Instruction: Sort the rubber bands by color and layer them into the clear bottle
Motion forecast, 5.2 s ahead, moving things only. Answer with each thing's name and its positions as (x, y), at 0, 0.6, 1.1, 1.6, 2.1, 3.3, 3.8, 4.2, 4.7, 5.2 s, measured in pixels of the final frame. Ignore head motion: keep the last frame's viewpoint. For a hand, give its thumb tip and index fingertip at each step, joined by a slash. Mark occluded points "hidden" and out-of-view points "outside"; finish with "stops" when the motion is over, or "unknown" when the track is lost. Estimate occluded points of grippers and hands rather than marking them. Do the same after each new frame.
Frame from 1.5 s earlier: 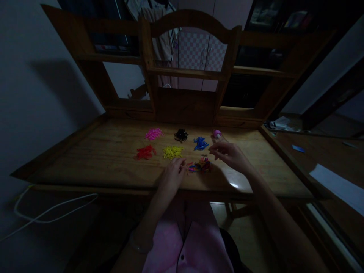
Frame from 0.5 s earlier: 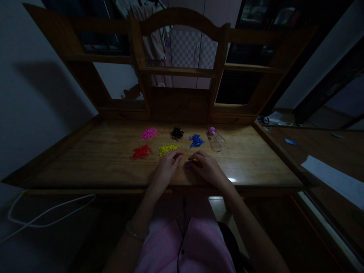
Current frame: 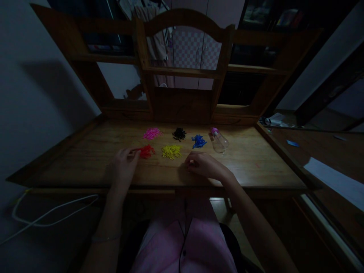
black rubber band: hidden hidden hidden hidden hidden (201, 146) (166, 141) stops
right hand: (192, 168)/(188, 166) (190, 166)/(186, 164) (182, 149)/(181, 144) (200, 171)/(195, 169) (203, 142)/(202, 137) (204, 147)/(205, 147) (185, 129)/(183, 128) (209, 146)/(206, 146) (218, 152)/(214, 149) (219, 152)/(215, 150)

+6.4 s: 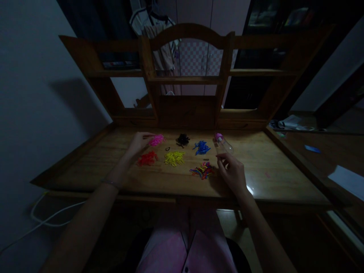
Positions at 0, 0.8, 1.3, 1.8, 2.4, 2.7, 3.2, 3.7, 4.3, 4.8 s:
black rubber band: (167, 149) (177, 142) (182, 144) hidden hidden hidden hidden hidden hidden hidden
blue rubber band: hidden hidden hidden hidden hidden (189, 171) (187, 170) (194, 168) (192, 161) (208, 146)
right hand: (221, 161)/(217, 157) (221, 161)/(217, 158) (220, 162)/(216, 158) (220, 162)/(216, 158) (200, 172)/(196, 166) (199, 171)/(198, 170) (205, 165)/(201, 162) (198, 170)/(195, 163) (193, 159)/(194, 159) (209, 147)/(209, 144)

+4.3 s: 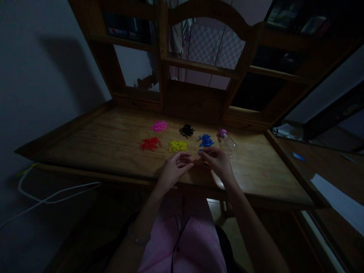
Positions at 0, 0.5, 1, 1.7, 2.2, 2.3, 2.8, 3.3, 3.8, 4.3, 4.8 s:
blue rubber band: (200, 152) (214, 140) hidden hidden hidden hidden hidden hidden hidden hidden hidden
yellow rubber band: hidden hidden hidden hidden (215, 154) (215, 154) (210, 156) (204, 154) (207, 148) (181, 145) hidden
left hand: (194, 164)/(191, 157) (195, 164)/(193, 161) (195, 165)/(194, 162) (195, 164)/(194, 162) (196, 163)/(196, 162) (197, 163)/(197, 162) (210, 160)/(210, 154) (203, 156)/(203, 156) (171, 136)/(170, 136) (157, 126)/(158, 126) (193, 152)/(194, 152)
right hand: (201, 150)/(201, 151) (215, 141)/(215, 138) (214, 156)/(215, 158) (210, 162)/(210, 161) (217, 153)/(216, 155) (217, 153)/(216, 153) (212, 155)/(209, 157) (207, 154)/(207, 155) (209, 147)/(208, 149) (183, 144)/(182, 144) (210, 141)/(210, 142)

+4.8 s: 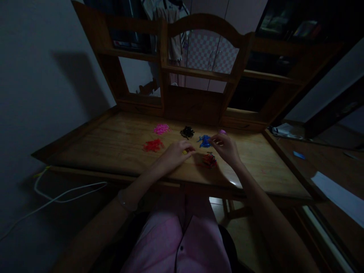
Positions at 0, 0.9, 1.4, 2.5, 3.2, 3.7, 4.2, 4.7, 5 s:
yellow rubber band: hidden hidden hidden hidden (210, 155) (205, 152) (182, 143) hidden hidden
left hand: (193, 151)/(194, 151) (199, 161)/(201, 160) (202, 157)/(204, 158) (208, 155)/(209, 158) (207, 157)/(208, 157) (203, 151)/(204, 151) (181, 144)/(183, 143) (207, 153)/(207, 154) (207, 154)/(206, 155)
right hand: (209, 141)/(209, 142) (224, 152)/(221, 153) stops

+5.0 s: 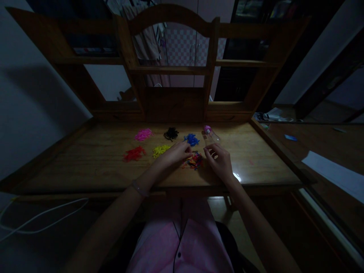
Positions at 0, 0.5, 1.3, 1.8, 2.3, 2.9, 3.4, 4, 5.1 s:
red rubber band: hidden hidden (196, 154) (183, 151) (137, 147) hidden hidden hidden hidden
left hand: (192, 154)/(190, 156) (194, 158)/(195, 158) (195, 156)/(197, 154) (182, 151)/(182, 151) (140, 147)/(138, 146) (187, 167)/(188, 166) (189, 168)/(189, 169) (196, 165)/(194, 165) (189, 174)/(191, 174)
right hand: (207, 150)/(205, 152) (207, 150)/(205, 152) (207, 150)/(205, 152) (207, 150)/(205, 152) (207, 151)/(205, 152) (201, 166)/(195, 159) (197, 168)/(195, 166) (198, 163)/(195, 163) (208, 150)/(206, 152)

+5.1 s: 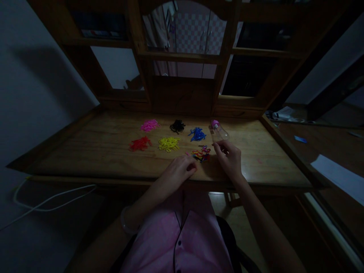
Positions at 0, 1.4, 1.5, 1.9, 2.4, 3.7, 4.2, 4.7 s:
pink rubber band: hidden hidden hidden hidden (206, 147) (203, 148) (156, 123) (155, 122)
left hand: (195, 168)/(196, 168) (176, 150)/(182, 147) (186, 154)/(191, 153) (186, 156)/(188, 155) (203, 144)/(203, 145) (201, 148)/(203, 150) (157, 121)/(158, 121) (158, 121)/(159, 123)
right hand: (216, 145)/(214, 147) (216, 145)/(213, 148) (216, 145)/(213, 147) (216, 145)/(213, 148) (212, 149)/(208, 145) (205, 153)/(204, 152) (208, 151)/(207, 152) (210, 149)/(209, 151)

